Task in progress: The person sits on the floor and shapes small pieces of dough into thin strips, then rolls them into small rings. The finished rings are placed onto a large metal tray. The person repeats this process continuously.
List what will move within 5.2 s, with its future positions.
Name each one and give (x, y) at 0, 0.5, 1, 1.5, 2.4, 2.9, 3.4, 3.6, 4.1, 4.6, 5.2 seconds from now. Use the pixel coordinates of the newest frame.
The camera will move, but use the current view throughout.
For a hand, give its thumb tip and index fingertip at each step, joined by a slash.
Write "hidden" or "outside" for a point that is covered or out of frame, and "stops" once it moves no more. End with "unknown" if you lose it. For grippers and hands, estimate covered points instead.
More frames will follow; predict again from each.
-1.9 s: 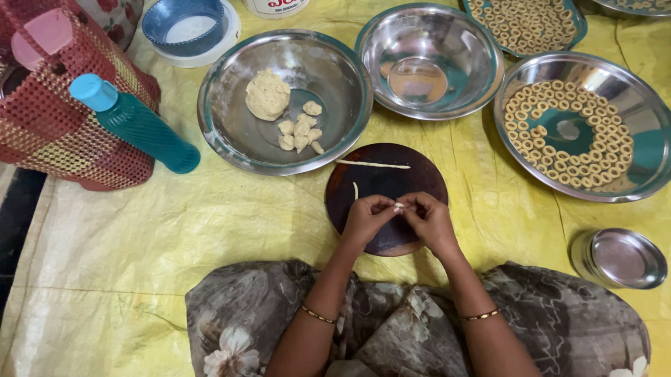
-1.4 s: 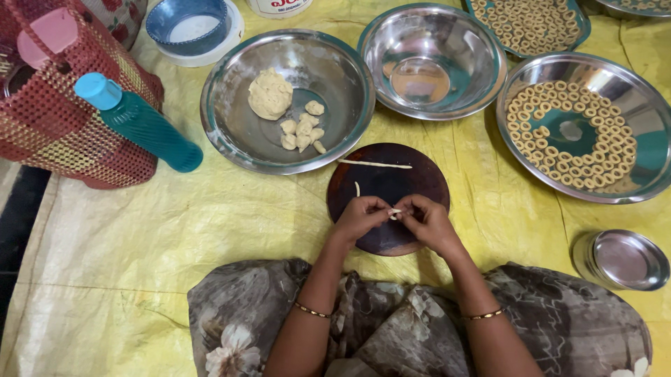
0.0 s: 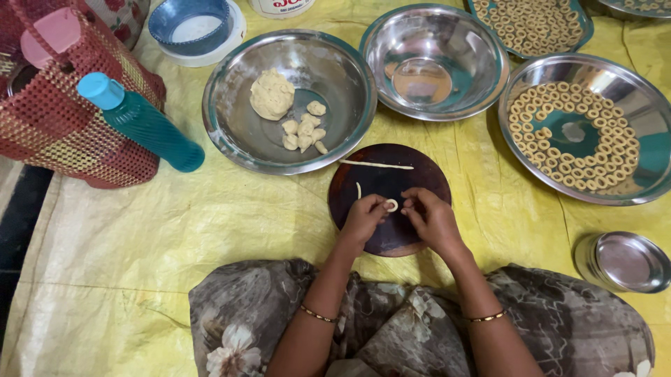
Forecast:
small dough ring: (391, 205) (374, 190) (368, 193) (373, 198) (339, 214) (351, 206) (355, 206) (358, 208) (367, 212) stops
large round steel tray of dough rings: (589, 129) (589, 129) (589, 129) (589, 129) (589, 129) (589, 129) (589, 129) (581, 127) (569, 152) (558, 161) (542, 175)
round dark wooden rolling board: (389, 199) (389, 199) (389, 199) (389, 199) (390, 203) (379, 202) (373, 203) stops
left hand: (391, 203)/(393, 207) (370, 193)/(373, 193) (368, 193)/(369, 194) (368, 200)/(372, 200) (343, 216)/(340, 215) (351, 206)/(351, 208) (359, 211)/(355, 209) (363, 212)/(360, 209) (372, 219)/(368, 215) stops
right hand: (407, 209)/(406, 194) (402, 217)/(404, 205) (401, 214)/(401, 205) (394, 219)/(393, 211) (436, 203)/(450, 189) (415, 209)/(448, 191) (473, 173)/(508, 152) (499, 174)/(523, 154) (476, 195)/(491, 190) (471, 212)/(487, 206) (505, 178)/(507, 176)

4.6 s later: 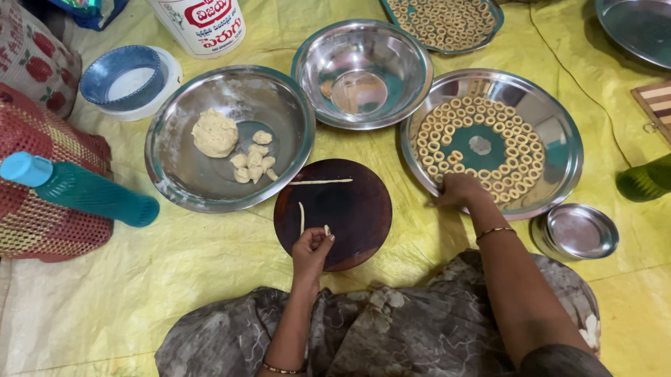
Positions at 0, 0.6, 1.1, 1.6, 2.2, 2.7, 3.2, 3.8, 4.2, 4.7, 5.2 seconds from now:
small dough ring: (327, 230) (326, 227) (327, 224) (327, 223) (327, 226) (328, 227) (333, 229) (338, 234) (338, 236) (339, 234) (378, 192)
large round steel tray of dough rings: (492, 143) (488, 157) stops
right hand: (430, 205)/(444, 196) (459, 165)/(461, 163) (454, 169)/(456, 166) (450, 163)/(448, 159) (451, 157)/(452, 152) (398, 189)/(394, 180) (355, 223)/(351, 216) (345, 230)/(340, 225) (348, 226)/(345, 221) (344, 235)/(339, 227) (382, 193)/(383, 188)

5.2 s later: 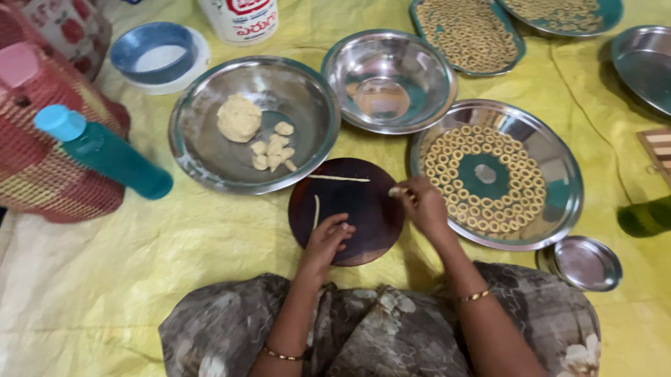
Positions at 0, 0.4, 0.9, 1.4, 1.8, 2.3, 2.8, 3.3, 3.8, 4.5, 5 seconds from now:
small dough ring: (395, 192) (475, 179) (477, 187) hidden hidden hidden hidden hidden hidden hidden hidden
short dough strip / ring: (317, 212) (317, 212) (317, 212) (317, 212) (320, 213) (321, 213) (350, 233) (342, 225) (336, 227) (344, 221) (346, 226)
left hand: (345, 225)/(347, 217) (351, 235)/(354, 224) (342, 223)/(345, 217) (319, 217)/(317, 212) (328, 224)/(311, 221) (325, 227)/(314, 221) (343, 227)/(343, 225) (336, 227)/(337, 222) (333, 231)/(328, 231) (335, 226)/(337, 226) (340, 233)/(340, 229)
right hand: (399, 193)/(400, 188) (470, 178)/(479, 171) (480, 187)/(480, 184) (481, 190)/(476, 186) (474, 176)/(478, 168) (406, 191)/(402, 182) (358, 245)/(351, 214) (367, 224)/(364, 221) (349, 232)/(347, 218) (357, 218)/(353, 213) (358, 222)/(354, 216)

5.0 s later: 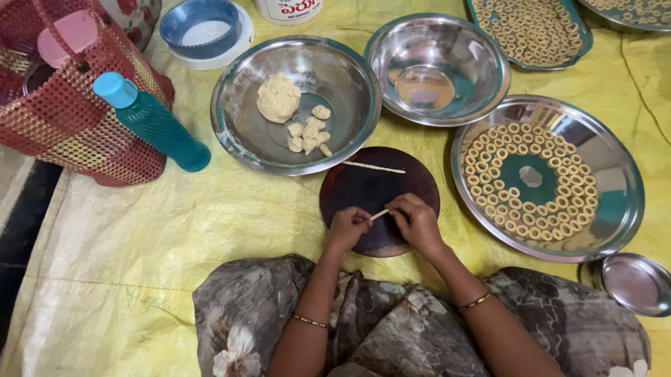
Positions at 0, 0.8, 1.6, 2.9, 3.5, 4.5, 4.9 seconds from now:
short dough strip / ring: (379, 215) (392, 220) (394, 217) (386, 212) (390, 218) (392, 227) (409, 212)
left hand: (371, 222)/(371, 218) (384, 223)/(384, 225) (388, 216)/(391, 217) (380, 212)/(382, 214) (383, 218)/(385, 219) (386, 225)/(383, 230) (365, 214)/(367, 207)
right hand: (392, 212)/(389, 206) (401, 225)/(404, 220) (394, 224)/(399, 220) (397, 218)/(393, 213) (395, 228)/(389, 211) (394, 233)/(392, 227) (410, 211)/(407, 208)

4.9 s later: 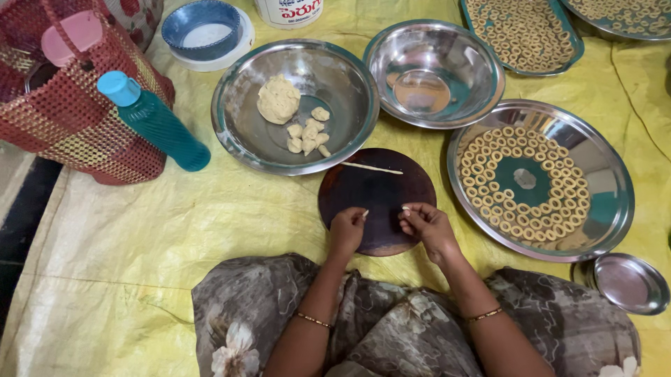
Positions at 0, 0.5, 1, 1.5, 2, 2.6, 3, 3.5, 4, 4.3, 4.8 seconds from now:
short dough strip / ring: (407, 213) (394, 215) (390, 217) (389, 221) (388, 215) (386, 215) (382, 213) (373, 207) (373, 207) (374, 206) (381, 210)
left hand: (363, 215)/(365, 208) (391, 222)/(390, 204) (385, 219)/(386, 213) (386, 220)/(387, 222) (380, 212)/(384, 214) (386, 218)/(385, 219) (382, 219)/(381, 214) (370, 209)/(373, 206) (373, 212)/(375, 207) (370, 207)/(375, 204) (375, 208)/(379, 210)
right hand: (407, 212)/(404, 209) (398, 216)/(394, 215) (395, 221)/(396, 203) (395, 220)/(400, 199) (396, 218)/(400, 199) (394, 221)/(397, 201) (397, 213)/(398, 200) (399, 212)/(396, 203) stops

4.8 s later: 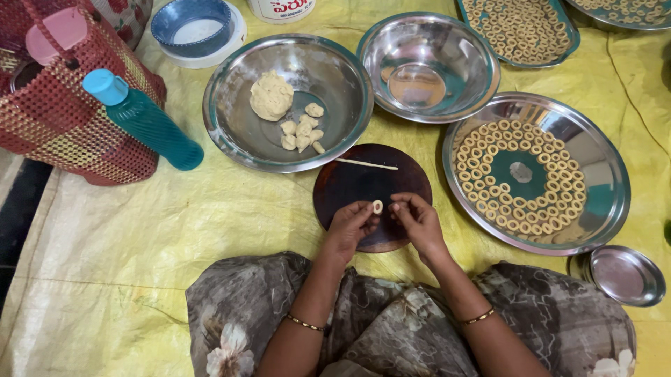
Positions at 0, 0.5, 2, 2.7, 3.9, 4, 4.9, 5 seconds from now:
short dough strip / ring: (377, 207) (396, 206) (519, 191) hidden hidden hidden hidden hidden
left hand: (371, 206)/(375, 208) (380, 217)/(380, 213) (356, 202)/(355, 195) (373, 219)/(367, 215) (330, 194)/(330, 189) (331, 194)/(331, 190) (336, 193)/(337, 189) (336, 193)/(337, 189)
right hand: (395, 206)/(392, 198) (402, 204)/(399, 201) (520, 190)/(518, 187) (532, 166)/(537, 163) (348, 266)/(356, 228) (349, 257)/(357, 220) (349, 263)/(355, 224) (352, 243)/(360, 205)

